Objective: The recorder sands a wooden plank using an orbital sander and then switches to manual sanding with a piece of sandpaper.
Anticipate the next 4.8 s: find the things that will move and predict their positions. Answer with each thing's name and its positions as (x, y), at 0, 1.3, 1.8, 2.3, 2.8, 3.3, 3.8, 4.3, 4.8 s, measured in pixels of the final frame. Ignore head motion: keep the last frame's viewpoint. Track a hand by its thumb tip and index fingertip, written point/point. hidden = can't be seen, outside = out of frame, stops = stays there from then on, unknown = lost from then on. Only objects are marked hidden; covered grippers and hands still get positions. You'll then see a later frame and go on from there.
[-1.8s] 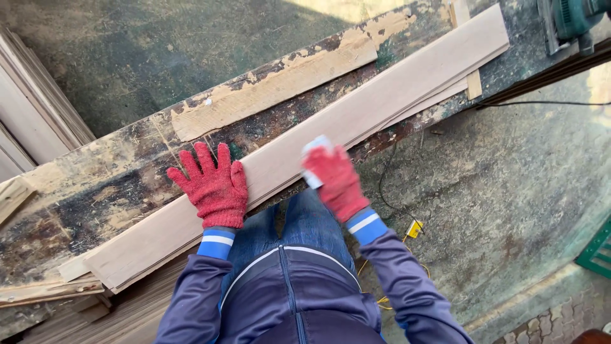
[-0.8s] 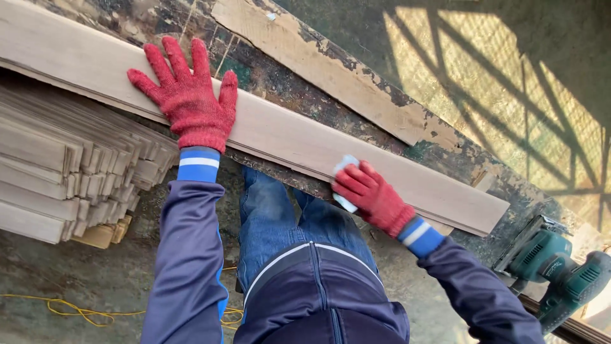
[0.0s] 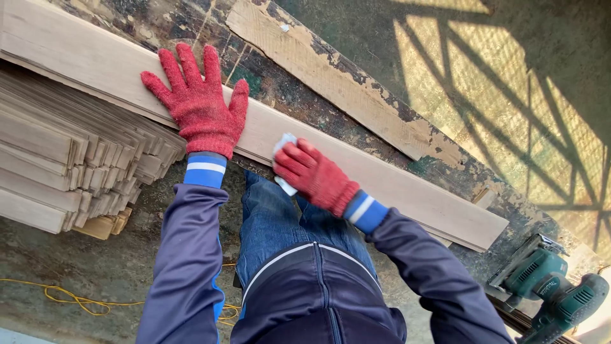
piece of sandpaper: (284, 161) (308, 165) (336, 181) (335, 178) (356, 186) (379, 197) (359, 183) (338, 181) (342, 182)
left hand: (243, 83)/(208, 45) (257, 81)/(226, 46) (252, 80)/(220, 45) (255, 80)/(221, 44) (253, 79)/(219, 44) (253, 78)/(221, 42) (253, 79)/(221, 44) (251, 79)/(219, 43) (302, 101)/(277, 53)
right hand: (293, 184)/(279, 165) (316, 191)/(304, 165) (340, 202)/(332, 179) (338, 199)/(328, 178) (351, 202)/(345, 182) (374, 215)/(365, 193) (361, 203)/(348, 183) (341, 201)/(335, 179) (342, 205)/(335, 182)

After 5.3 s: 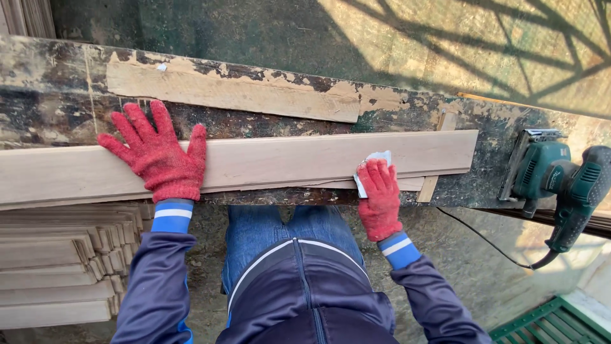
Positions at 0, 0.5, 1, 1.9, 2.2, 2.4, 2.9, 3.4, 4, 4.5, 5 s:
piece of sandpaper: (370, 169) (357, 160) (366, 169) (346, 173) (306, 172) (340, 170) (358, 170) (355, 175) (402, 174) (414, 170) (405, 174)
left hand: (204, 125)/(154, 96) (195, 121)/(174, 90) (191, 127)/(171, 92) (191, 126)/(173, 93) (193, 127)/(174, 95) (195, 126)/(178, 93) (238, 132)/(210, 98) (245, 133)/(216, 100) (244, 132)/(218, 102) (246, 131)/(218, 101) (249, 132)/(224, 102)
right hand: (364, 191)/(356, 165) (340, 171)/(343, 152) (344, 169)/(356, 159) (333, 181)/(337, 163) (302, 186)/(303, 168) (336, 182)/(333, 163) (352, 182)/(355, 166) (350, 184)/(359, 164) (393, 174)/(404, 165) (405, 170)/(420, 161) (393, 178)/(408, 164)

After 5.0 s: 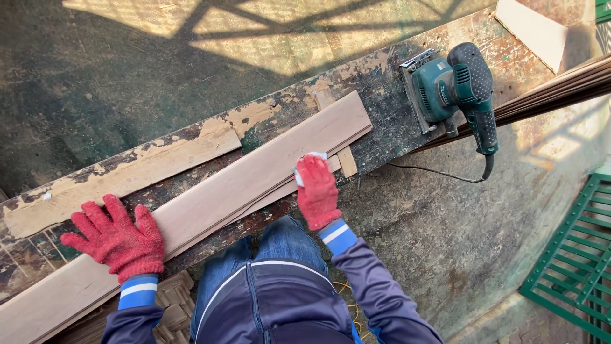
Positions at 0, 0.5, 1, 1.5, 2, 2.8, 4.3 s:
piece of sandpaper: (306, 165) (296, 167) (309, 146) (341, 124) (350, 118) (338, 126) (340, 121)
right hand: (299, 174)/(303, 156) (296, 172)/(292, 154) (309, 154)/(306, 136) (335, 129)/(333, 120) (345, 125)/(345, 112) (335, 127)/(333, 119) (333, 129)/(333, 115)

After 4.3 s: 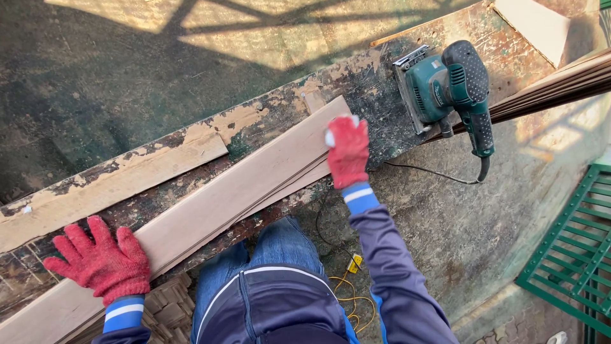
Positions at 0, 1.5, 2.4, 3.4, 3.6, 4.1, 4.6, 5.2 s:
long pale wooden plank: (160, 241) (160, 241) (160, 241) (160, 241) (160, 241) (157, 233) (163, 264) outside
piece of sandpaper: (337, 131) (277, 149) (290, 134) (109, 254) (140, 235) (232, 261) (200, 289) outside
left hand: (127, 231)/(93, 221) (117, 240)/(70, 230) (114, 241)/(74, 231) (51, 309)/outside (60, 320)/outside (116, 285)/(101, 247) (114, 336)/(112, 327) outside
right hand: (330, 138)/(329, 124) (279, 165)/(260, 153) (295, 145)/(280, 130) (127, 270)/(98, 258) (149, 249)/(127, 237) (243, 245)/(246, 251) (199, 278)/(196, 270) outside

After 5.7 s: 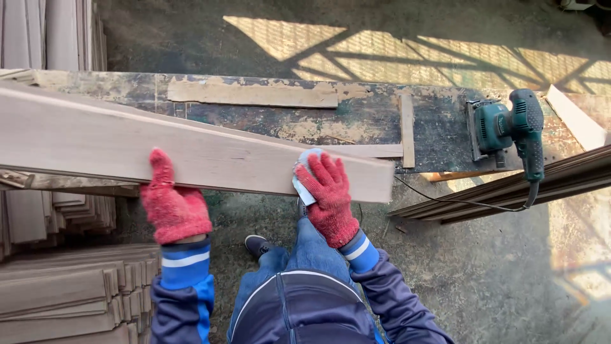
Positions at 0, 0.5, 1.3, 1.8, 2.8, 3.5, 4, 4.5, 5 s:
long pale wooden plank: (162, 151) (269, 159) (232, 155) stops
piece of sandpaper: (306, 174) (367, 157) (264, 209) (143, 200) (57, 182) (21, 190) (4, 188) (33, 182) (86, 171)
left hand: (151, 159)/(159, 160) (270, 165)/(275, 170) (263, 207)/(263, 192) (110, 216)/(133, 216) (25, 176)/outside (10, 165)/(12, 156) (27, 166)/(26, 157) (18, 167)/(12, 156) (12, 166)/(6, 153)
right hand: (300, 190)/(296, 169) (370, 172)/(358, 154) (276, 206)/(253, 207) (137, 212)/(151, 198) (56, 188)/(61, 179) (19, 192)/(22, 187) outside/(7, 187) (28, 182)/(40, 179) (83, 175)/(86, 173)

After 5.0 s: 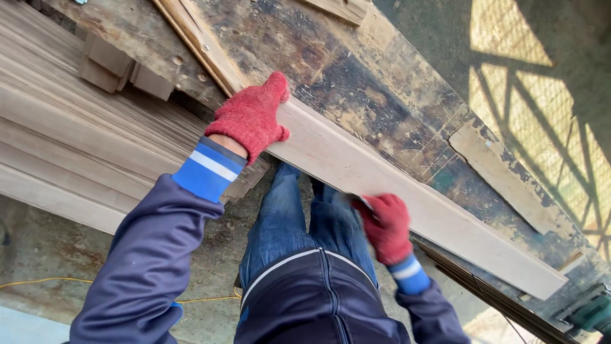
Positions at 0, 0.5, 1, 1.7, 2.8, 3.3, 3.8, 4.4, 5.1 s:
piece of sandpaper: (358, 201) (339, 192) (273, 157) (417, 237) (387, 230) (434, 254) (465, 270) (424, 251) (435, 260)
left hand: (284, 131)/(280, 101) (288, 131)/(282, 101) (287, 130)/(283, 102) (338, 148)/(340, 105) (391, 169)/(389, 130) (386, 165)/(387, 128) (390, 175)/(417, 149) (471, 227)/(476, 204) (468, 231)/(486, 214)
right hand: (351, 202)/(355, 201) (338, 191)/(348, 194) (274, 159)/(281, 161) (414, 236)/(422, 238) (400, 236)/(402, 232) (439, 254)/(442, 253) (468, 273)/(473, 268) (434, 254)/(435, 256) (444, 262)/(449, 264)

